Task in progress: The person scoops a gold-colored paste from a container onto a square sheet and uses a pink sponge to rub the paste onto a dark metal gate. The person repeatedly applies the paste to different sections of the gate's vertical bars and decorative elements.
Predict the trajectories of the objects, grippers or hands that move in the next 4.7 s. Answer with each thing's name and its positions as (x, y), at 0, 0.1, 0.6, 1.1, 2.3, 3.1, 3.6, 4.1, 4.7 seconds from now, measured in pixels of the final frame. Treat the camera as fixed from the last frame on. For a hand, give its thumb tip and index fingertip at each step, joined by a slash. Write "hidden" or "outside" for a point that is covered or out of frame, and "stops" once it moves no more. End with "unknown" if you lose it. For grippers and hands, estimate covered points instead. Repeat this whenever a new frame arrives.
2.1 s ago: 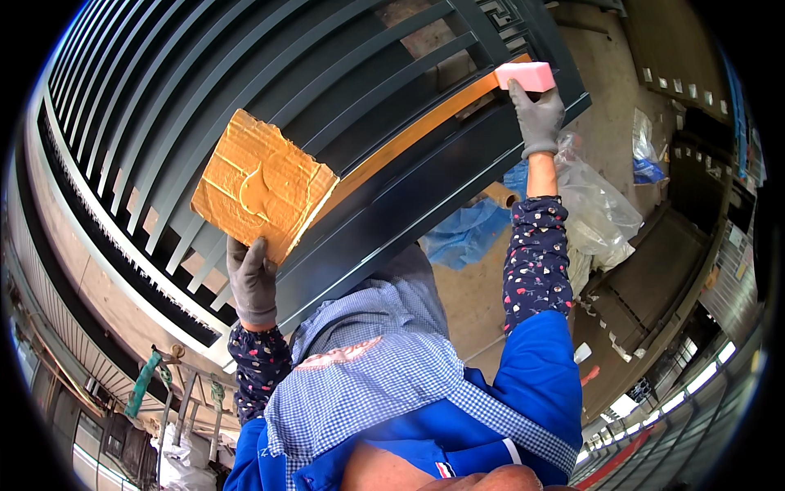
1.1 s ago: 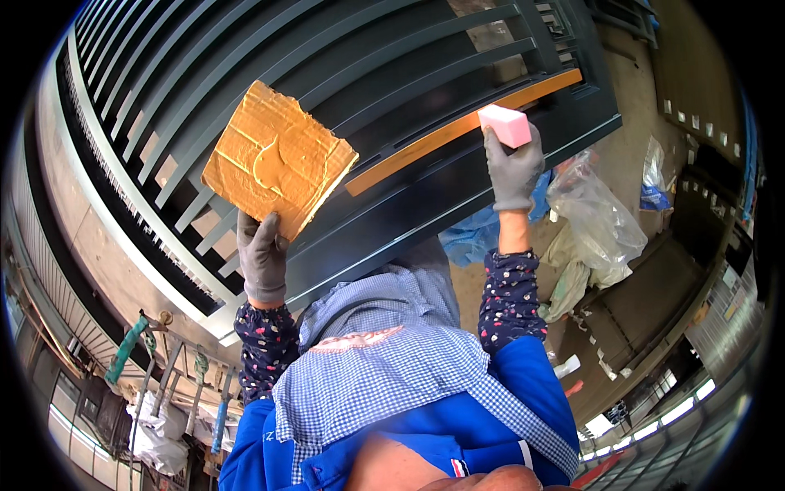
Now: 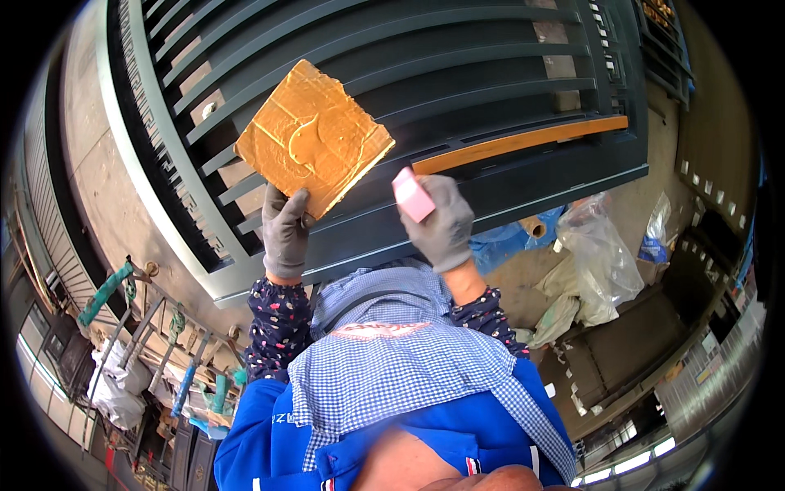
gold-coated square cardboard sheet: (314, 139) (312, 140) (323, 163) (346, 176) (285, 174) (278, 175) (277, 176) stops
pink sponge block: (412, 194) (420, 195) (424, 224) (365, 247) (500, 181) (508, 179) (461, 206) (446, 216) (468, 197)
left hand: (300, 192)/(295, 167) (301, 194)/(296, 170) (319, 220)/(316, 191) (330, 233)/(335, 202) (262, 225)/(264, 195) (256, 225)/(257, 195) stops
right hand: (411, 202)/(425, 180) (415, 200)/(429, 178) (405, 229)/(421, 201) (363, 251)/(369, 226) (479, 182)/(498, 179) (484, 180)/(508, 177) (442, 211)/(464, 201) (430, 214)/(452, 206) (447, 201)/(468, 195)

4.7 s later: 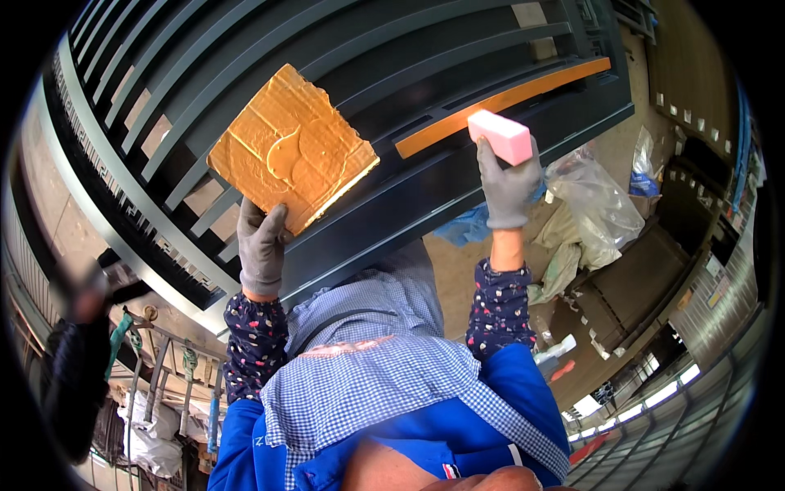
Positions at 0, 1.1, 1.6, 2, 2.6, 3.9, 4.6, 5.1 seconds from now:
pink sponge block: (499, 135) (461, 164) (430, 185) (466, 159) (489, 143) (525, 121) (418, 171) (431, 153)
right hand: (480, 142)/(498, 134) (444, 167)/(464, 152) (418, 186)/(441, 166) (445, 163)/(469, 146) (470, 147)/(490, 139) (506, 122)/(520, 118) (409, 172)/(433, 151) (415, 161)/(437, 141)

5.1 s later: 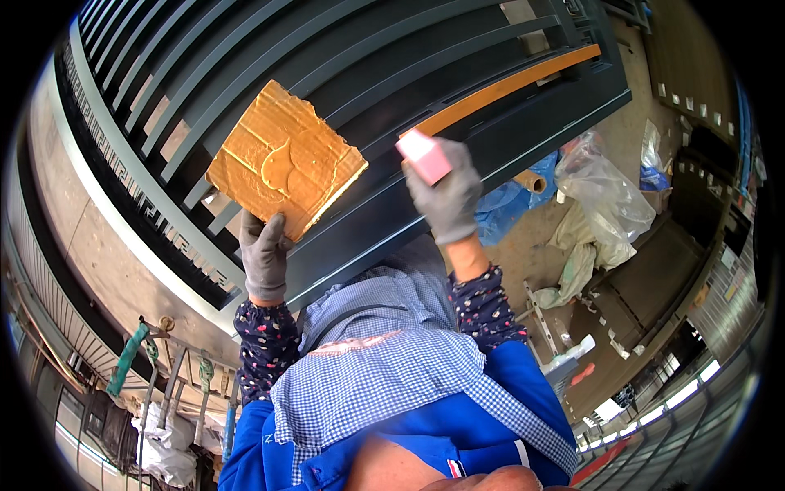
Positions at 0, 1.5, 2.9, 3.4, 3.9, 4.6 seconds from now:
gold-coated square cardboard sheet: (285, 160) (284, 160) (326, 167) (420, 159) (453, 232) (495, 231)
pink sponge block: (423, 156) (436, 150) (491, 136) (487, 144) (505, 241) (559, 162)
left hand: (275, 212)/(267, 189) (276, 214)/(267, 191) (329, 221)/(321, 196) (441, 206)/(412, 174) (480, 262)/(459, 241) (531, 247)/(509, 235)
right hand: (409, 164)/(428, 144) (421, 158)/(439, 137) (476, 156)/(488, 122) (486, 162)/(478, 130) (510, 243)/(492, 243) (575, 179)/(540, 160)

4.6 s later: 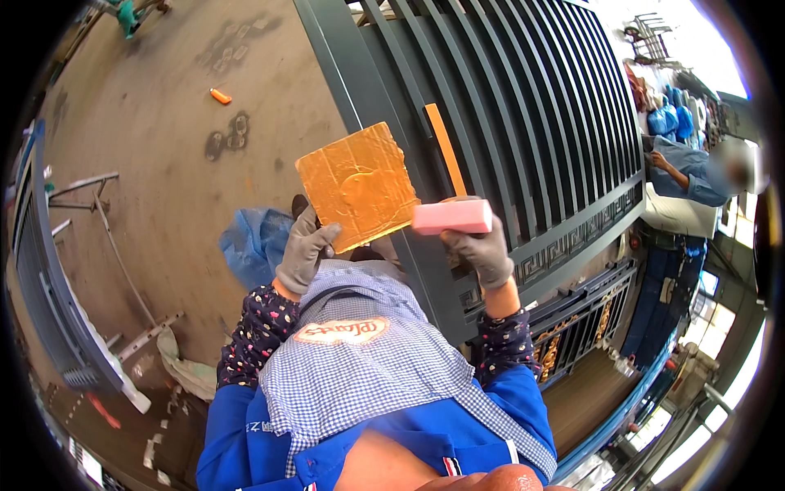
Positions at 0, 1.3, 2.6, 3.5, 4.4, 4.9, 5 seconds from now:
gold-coated square cardboard sheet: (357, 185) (336, 233) (342, 230) (345, 232) (340, 240) (334, 246) (334, 246)
pink sponge block: (453, 217) (467, 152) (475, 180) (481, 236) (473, 166) (462, 160) (455, 149)
left hand: (336, 226)/(342, 206) (330, 275)/(321, 253) (335, 272)/(328, 252) (336, 274)/(329, 253) (332, 281)/(325, 260) (327, 288)/(321, 267) (327, 286)/(321, 266)
right hand: (440, 236)/(447, 205) (465, 162)/(460, 145) (474, 185)/(468, 170) (489, 236)/(476, 225) (470, 176)/(467, 156) (459, 170)/(454, 151) (454, 161)/(450, 143)

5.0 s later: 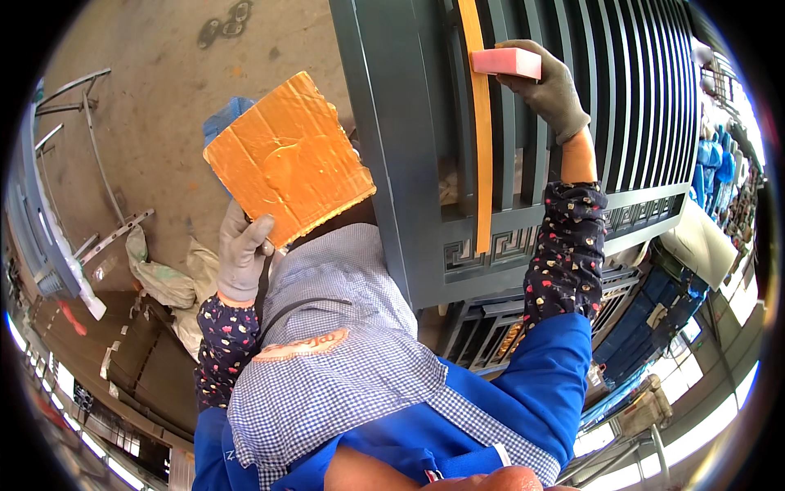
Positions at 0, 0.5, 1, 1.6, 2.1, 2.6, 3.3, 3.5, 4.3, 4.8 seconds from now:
gold-coated square cardboard sheet: (290, 158) (291, 167) (294, 180) (298, 181) (317, 194) (322, 202) (316, 212) (336, 221) (322, 224) (306, 225)
pink sponge block: (507, 63) (501, 196) (505, 152) (517, 194) (508, 237) (364, 232) (369, 275) (375, 288) (502, 32) (474, 37)
left hand: (266, 219)/(267, 185) (268, 226)/(267, 192) (271, 238)/(270, 201) (270, 242)/(269, 200) (292, 253)/(295, 211) (305, 254)/(309, 217) (302, 264)/(307, 231) (313, 269)/(318, 235) (308, 277)/(303, 246) (295, 274)/(291, 245)
right hand: (500, 78)/(501, 51) (501, 202)/(498, 181) (502, 161)/(501, 138) (516, 203)/(516, 179) (510, 246)/(506, 225) (357, 245)/(358, 216) (373, 286)/(361, 261) (378, 299)/(373, 276) (493, 52)/(499, 26) (468, 55)/(470, 28)

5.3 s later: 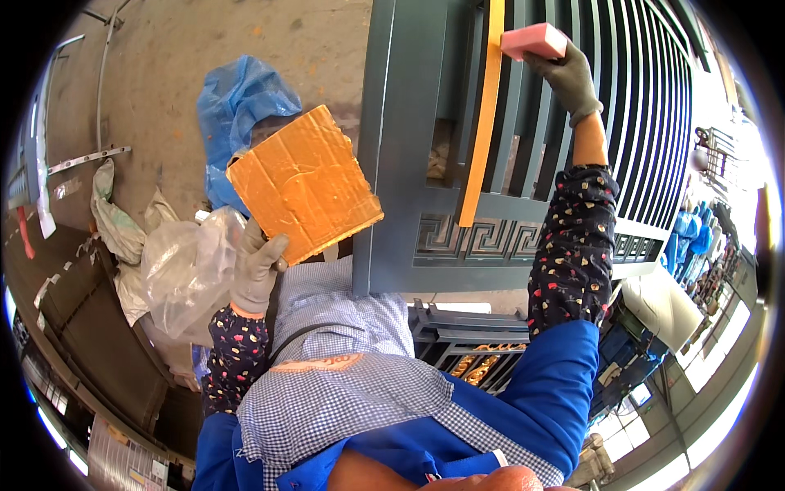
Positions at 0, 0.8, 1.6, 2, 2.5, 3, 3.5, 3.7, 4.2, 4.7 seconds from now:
gold-coated square cardboard sheet: (304, 185) (303, 186) (304, 186) (303, 187) (306, 186) (307, 188) (308, 187) (305, 187) (323, 179) (338, 171)
pink sponge block: (534, 42) (519, 64) (509, 135) (509, 150) (482, 220) (479, 192) (467, 188) (482, 180) outside (598, 40)
left hand: (282, 235)/(284, 210) (282, 235)/(284, 212) (281, 237)/(285, 214) (281, 237)/(283, 209) (284, 237)/(285, 211) (286, 238)/(287, 211) (286, 235)/(288, 209) (282, 233)/(287, 208) (296, 236)/(297, 204) (303, 229)/(307, 190)
right hand: (524, 56)/(530, 37) (513, 80)/(515, 55) (502, 147)/(506, 124) (499, 162)/(506, 137) (482, 229)/(479, 205) (471, 204)/(477, 179) (464, 202)/(466, 179) (475, 189)/(478, 167) (546, 5)/outside (586, 54)/(593, 31)

